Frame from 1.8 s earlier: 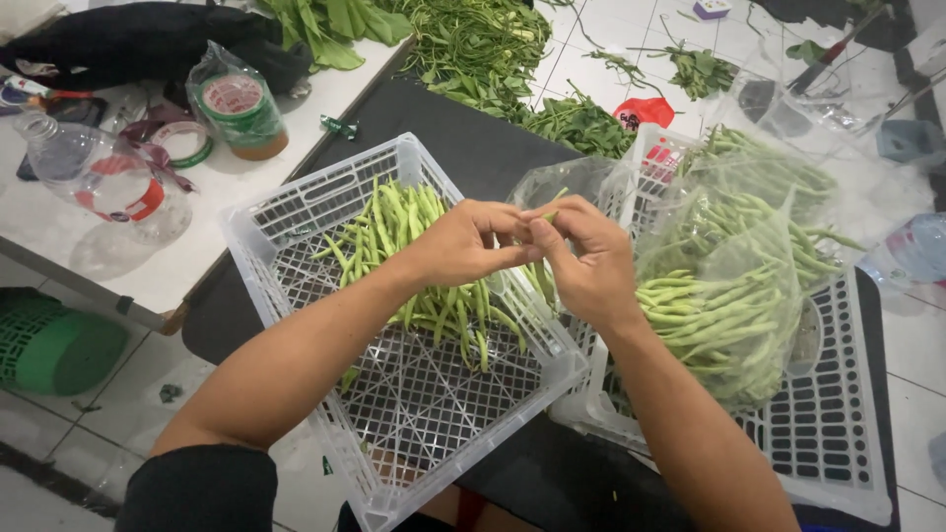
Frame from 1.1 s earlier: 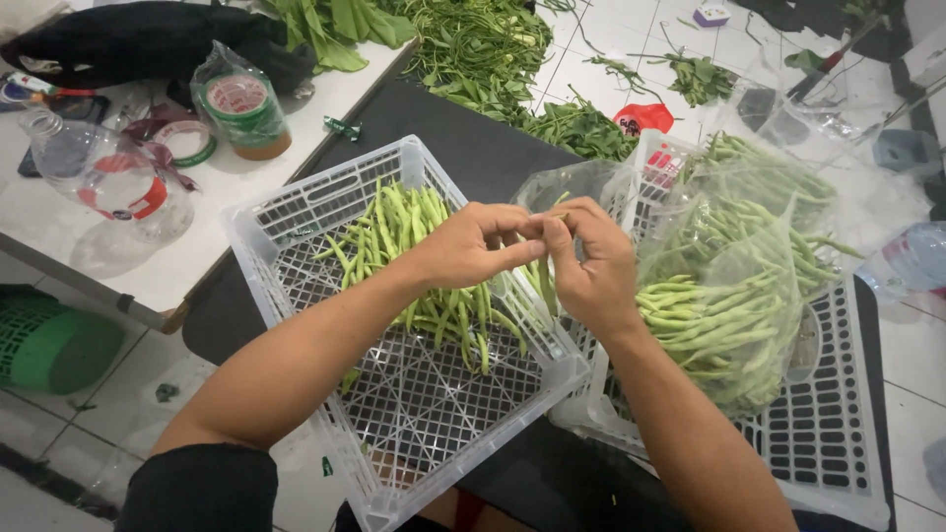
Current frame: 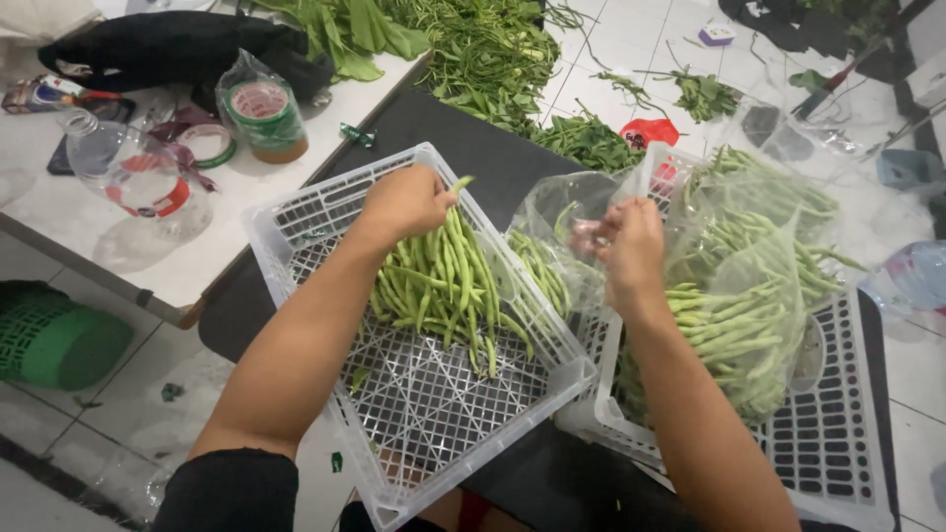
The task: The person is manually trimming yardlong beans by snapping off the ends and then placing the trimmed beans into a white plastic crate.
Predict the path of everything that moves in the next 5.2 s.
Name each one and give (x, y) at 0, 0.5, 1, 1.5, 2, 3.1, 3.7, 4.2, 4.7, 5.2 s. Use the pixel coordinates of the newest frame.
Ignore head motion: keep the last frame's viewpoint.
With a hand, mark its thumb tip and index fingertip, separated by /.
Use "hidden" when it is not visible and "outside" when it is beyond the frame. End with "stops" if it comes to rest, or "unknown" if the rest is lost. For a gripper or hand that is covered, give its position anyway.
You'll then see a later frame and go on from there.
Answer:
green yardlong bean: (448, 204) (447, 233) hidden hidden hidden hidden hidden hidden hidden hidden
green yardlong bean: hidden hidden hidden hidden hidden hidden hidden (704, 208) (560, 238) (563, 242)
left hand: (451, 204)/(437, 220) (440, 210)/(427, 224) (472, 223)/(489, 240) (482, 231)/(492, 241) (480, 228)/(490, 240) (484, 229)/(494, 241) (496, 234)/(506, 243) (540, 207)/(555, 198) (543, 273)/(525, 288) (544, 269)/(537, 285)
right hand: (620, 210)/(618, 207) (594, 224)/(587, 224) (528, 287)/(538, 287) (555, 308)/(561, 293) (520, 282)/(545, 267) (523, 253)/(542, 227) (558, 289)/(559, 276) (735, 173)/(727, 181) (562, 229)/(547, 231) (544, 244)/(529, 232)

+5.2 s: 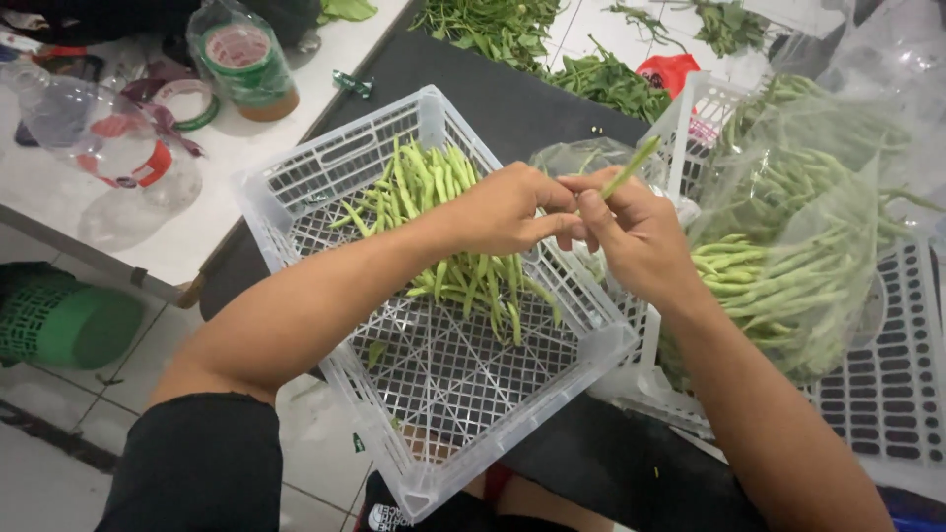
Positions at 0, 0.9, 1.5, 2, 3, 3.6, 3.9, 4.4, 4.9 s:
green yardlong bean: (609, 189) (622, 149) (607, 142) (552, 151) (560, 150) (564, 156) (568, 160) (567, 164) (554, 169)
left hand: (587, 224)/(577, 243) (587, 217)/(572, 234) (584, 216)/(569, 233) (583, 176)/(575, 183) (576, 157)/(577, 156) (576, 168)/(577, 167) (576, 168)/(582, 165) (574, 177)/(589, 172) (567, 180)/(565, 202)
right hand: (587, 193)/(566, 180) (587, 194)/(569, 227) (589, 194)/(573, 210) (567, 211)/(556, 243) (590, 196)/(568, 220) (588, 198)/(565, 219) (585, 195)/(566, 215) (586, 196)/(566, 211) (575, 203)/(562, 235)

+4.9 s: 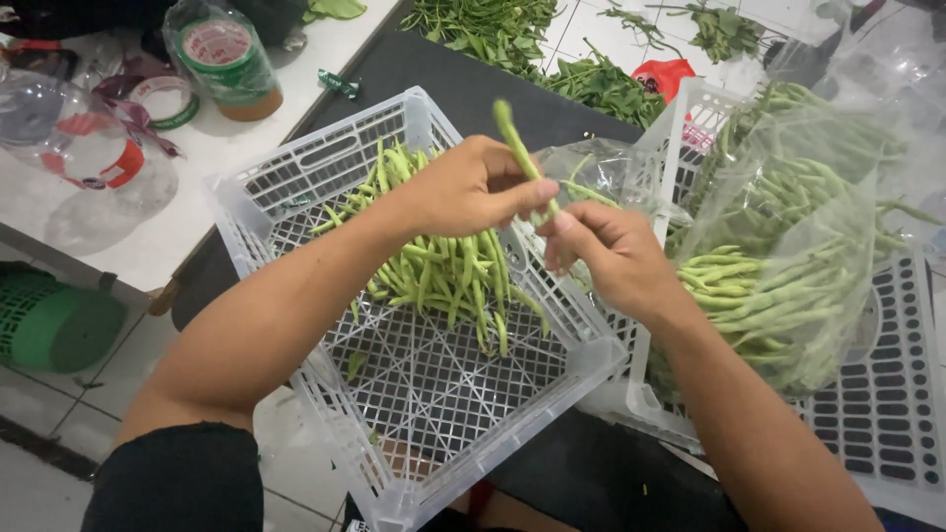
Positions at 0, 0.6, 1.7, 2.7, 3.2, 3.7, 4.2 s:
green yardlong bean: (535, 177) (544, 196) (542, 217) (564, 241) (565, 253) (577, 267) (528, 267)
left hand: (548, 190)/(547, 213) (561, 204)/(536, 233) (552, 191)/(517, 228) (573, 172)/(551, 202) (571, 191)/(552, 223) (564, 183)/(543, 224) (539, 169)/(514, 208)
right hand: (557, 214)/(544, 246) (546, 231)/(546, 243) (540, 228)/(536, 240) (551, 209)/(540, 222) (555, 214)/(541, 226) (552, 214)/(547, 246) (609, 173)/(589, 190)

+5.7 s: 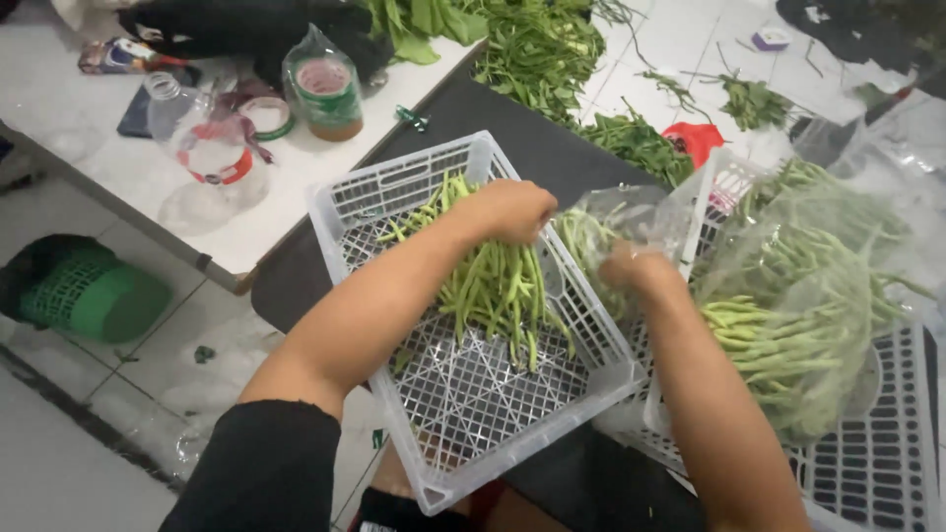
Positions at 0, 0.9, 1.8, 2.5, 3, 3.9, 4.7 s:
green yardlong bean: hidden (651, 242) (594, 181) (601, 209) (623, 202) (618, 228) (621, 235)
left hand: (535, 226)/(535, 231) (546, 215)/(554, 224) (581, 177)/(603, 139) (576, 224)/(586, 226) (604, 200)/(605, 242) (620, 233)/(618, 260) (623, 237)/(617, 267)
right hand: (598, 272)/(615, 263) (650, 260)/(651, 253) (592, 214)/(592, 223) (634, 189)/(625, 229) (643, 190)/(597, 180) (655, 190)/(608, 188) (658, 192)/(606, 194)

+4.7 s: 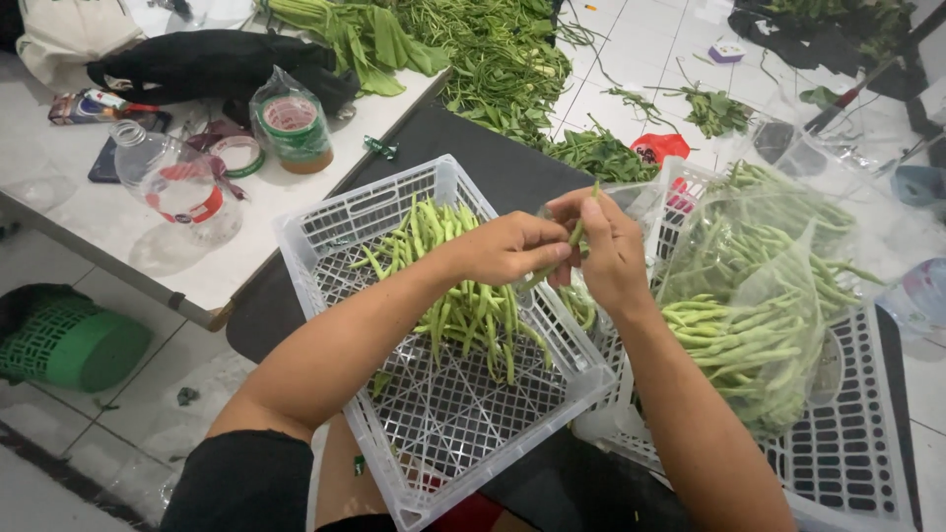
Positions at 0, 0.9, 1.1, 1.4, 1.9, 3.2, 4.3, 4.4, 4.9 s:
green yardlong bean: (568, 244) (562, 260) (571, 247) (574, 239) (585, 235) (594, 208) (607, 204) stops
left hand: (570, 246)/(567, 274) (584, 250)/(570, 291) (579, 252)/(566, 290) (577, 247)/(564, 283) (577, 262)/(570, 284) (569, 239)/(576, 258) (572, 233)/(584, 253) (576, 237)/(587, 253) (570, 229)/(579, 252)
right hand: (595, 201)/(551, 207) (591, 200)/(551, 214) (594, 199)/(553, 215) (601, 196)/(566, 212) (627, 187)/(583, 195) (579, 194)/(542, 208) (586, 193)/(531, 243) (582, 194)/(534, 239) (580, 195)/(528, 234)

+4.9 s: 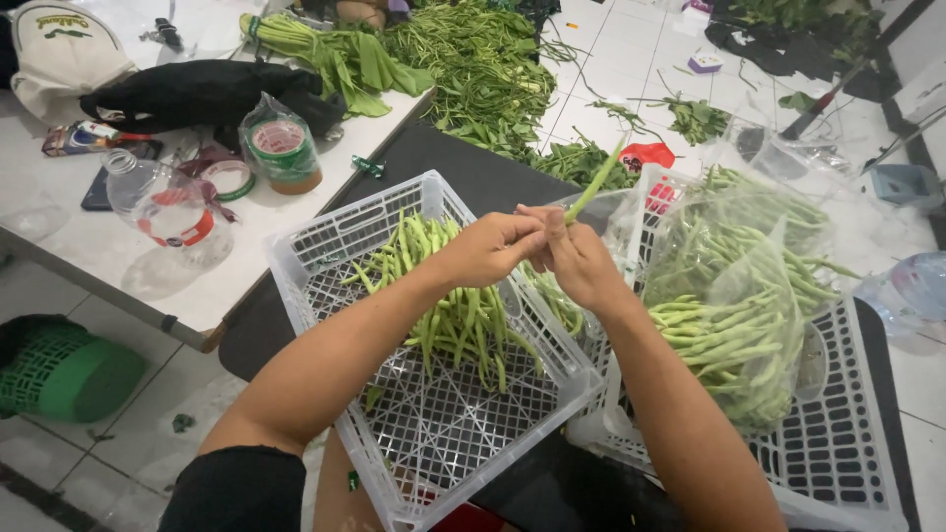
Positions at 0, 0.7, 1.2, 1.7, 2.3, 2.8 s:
green yardlong bean: (578, 207) (587, 192) (591, 191) (594, 187) (582, 185) (584, 188)
left hand: (547, 236)/(558, 258) (552, 241)/(556, 259) (551, 258)/(552, 267) (553, 260)/(551, 273) (551, 260)/(545, 271) (557, 256)/(558, 271)
right hand: (554, 203)/(509, 243) (552, 203)/(513, 231) (562, 200)/(525, 192) (567, 197)/(533, 189) (556, 201)/(521, 206) (564, 204)/(524, 213)

